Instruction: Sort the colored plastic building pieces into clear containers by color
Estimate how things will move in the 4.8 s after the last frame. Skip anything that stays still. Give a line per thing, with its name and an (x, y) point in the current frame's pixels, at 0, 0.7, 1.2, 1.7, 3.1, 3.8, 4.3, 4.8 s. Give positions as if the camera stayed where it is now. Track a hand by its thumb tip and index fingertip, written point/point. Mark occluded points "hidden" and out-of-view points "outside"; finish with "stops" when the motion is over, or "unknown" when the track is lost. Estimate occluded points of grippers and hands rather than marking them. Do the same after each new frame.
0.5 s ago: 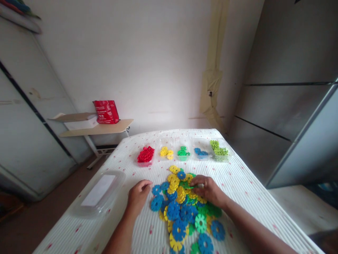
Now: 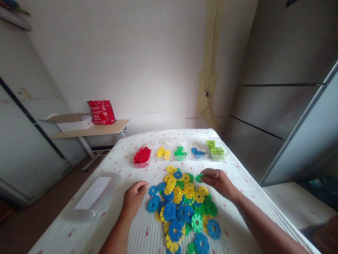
green snowflake piece: (200, 179) (209, 200) (216, 203) (185, 146) (181, 149) hidden hidden hidden
green snowflake piece: (211, 210) (212, 209) (216, 207) (184, 146) hidden hidden hidden hidden
yellow snowflake piece: hidden hidden hidden hidden (171, 182) (171, 181) (163, 170) (167, 172)
left hand: (146, 186)/(148, 185) (146, 186)/(148, 185) (146, 186)/(148, 185) (146, 186)/(148, 185) (147, 186)/(150, 185) (174, 185)/(169, 181) (165, 173)/(162, 169) (167, 177)/(166, 171)
right hand: (201, 180)/(200, 182) (220, 216)/(206, 206) (218, 205)/(217, 204) (187, 143)/(187, 141) (203, 176)/(200, 178) stops

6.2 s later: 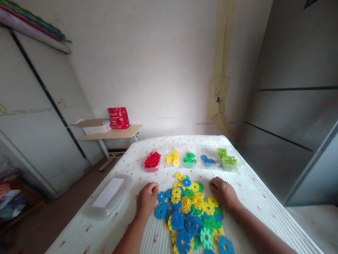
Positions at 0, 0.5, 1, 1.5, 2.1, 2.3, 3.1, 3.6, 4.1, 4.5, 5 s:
blue snowflake piece: (186, 182) (187, 183) (206, 189) (224, 245) (211, 155) (204, 157) hidden hidden hidden hidden hidden
blue snowflake piece: (226, 246) (226, 246) (226, 246) (226, 250) (211, 155) hidden hidden hidden hidden hidden hidden
left hand: (155, 188)/(159, 186) (155, 188)/(159, 186) (155, 188)/(158, 186) (156, 188)/(159, 186) (155, 188)/(159, 186) (155, 188)/(159, 186) (166, 191)/(170, 184) (179, 201)/(180, 188) (174, 197)/(176, 184) (172, 202)/(176, 188) (171, 204)/(177, 188)
right hand: (213, 186)/(210, 188) (187, 187)/(188, 181) (207, 198)/(203, 186) outside/(220, 247) (211, 158)/(209, 149) (208, 168)/(206, 166) (211, 182)/(211, 186) stops

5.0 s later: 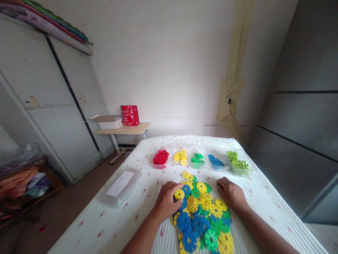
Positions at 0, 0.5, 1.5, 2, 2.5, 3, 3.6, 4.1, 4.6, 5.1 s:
yellow snowflake piece: hidden hidden hidden (192, 202) (192, 202) (191, 202) (190, 201) (183, 187) (179, 157) hidden
left hand: (178, 201)/(184, 186) (179, 201)/(185, 187) (176, 195)/(184, 191) (179, 194)/(185, 193) (187, 200)/(195, 196) (181, 206)/(195, 196) (182, 205)/(195, 193) (182, 186)/(183, 184) (177, 162)/(175, 158) (166, 187)/(169, 181)
right hand: (219, 185)/(218, 188) (219, 185)/(218, 188) (219, 185)/(218, 188) (219, 185)/(218, 188) (219, 185)/(218, 188) (219, 184)/(218, 189) (219, 185)/(218, 188) (219, 184)/(219, 189) (219, 184)/(218, 189) (217, 185)/(211, 183)

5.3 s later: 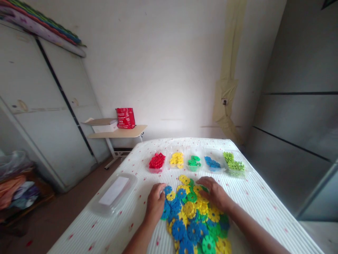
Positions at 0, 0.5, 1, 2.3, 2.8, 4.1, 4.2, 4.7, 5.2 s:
yellow snowflake piece: (198, 190) (211, 189) hidden (215, 191) (215, 191) (215, 191) (215, 192) (220, 201) (217, 204)
green snowflake piece: hidden (200, 191) (201, 190) (210, 186) (212, 177) (194, 158) hidden hidden hidden
left hand: (163, 192)/(167, 185) (162, 193)/(167, 186) (162, 193)/(167, 186) (163, 193)/(167, 186) (162, 194)/(168, 186) (174, 202)/(171, 186) (175, 209)/(172, 189) (194, 252)/(204, 237) (211, 250)/(211, 214)
right hand: (202, 192)/(197, 186) (216, 192)/(211, 192) (207, 196)/(199, 186) (213, 192)/(209, 185) (213, 180)/(211, 174) (222, 190)/(219, 187) (219, 193)/(214, 186) (219, 202)/(213, 193) (220, 208)/(217, 203)

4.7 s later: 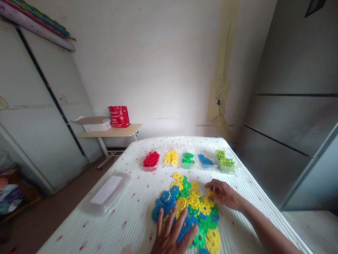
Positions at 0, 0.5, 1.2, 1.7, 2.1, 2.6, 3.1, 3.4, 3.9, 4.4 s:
yellow snowflake piece: (211, 195) (208, 198) (172, 152) hidden hidden hidden hidden hidden hidden hidden
blue snowflake piece: hidden hidden (164, 194) (164, 194) (162, 196) (162, 191) (172, 204) (172, 201) (169, 180) (203, 153)
left hand: (186, 245)/(195, 229) (202, 242)/(202, 208) (156, 189)/(157, 183) (153, 191)/(157, 186) (164, 198)/(164, 191) (164, 194)/(162, 185) (172, 213)/(176, 198) (171, 207)/(174, 192) (169, 183)/(170, 175) (203, 151)/(201, 147)
right hand: (210, 196)/(205, 189) (211, 202)/(208, 198) (174, 155)/(174, 149) (208, 177)/(208, 181) (213, 181)/(213, 185) stops

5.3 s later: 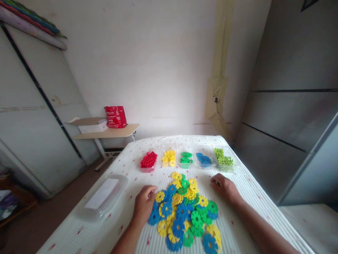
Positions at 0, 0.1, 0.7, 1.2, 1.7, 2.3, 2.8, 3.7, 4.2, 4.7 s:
yellow snowflake piece: (203, 201) (203, 201) (203, 200) (203, 200) (194, 186) (194, 188) (187, 171) hidden hidden hidden
right hand: (213, 183)/(211, 185) (212, 185)/(210, 187) (206, 207)/(200, 197) (205, 203)/(200, 198) (196, 190)/(192, 182) (195, 192)/(189, 184) (185, 174)/(181, 169) (211, 185)/(209, 187) (220, 215)/(210, 202) (219, 214)/(210, 203)

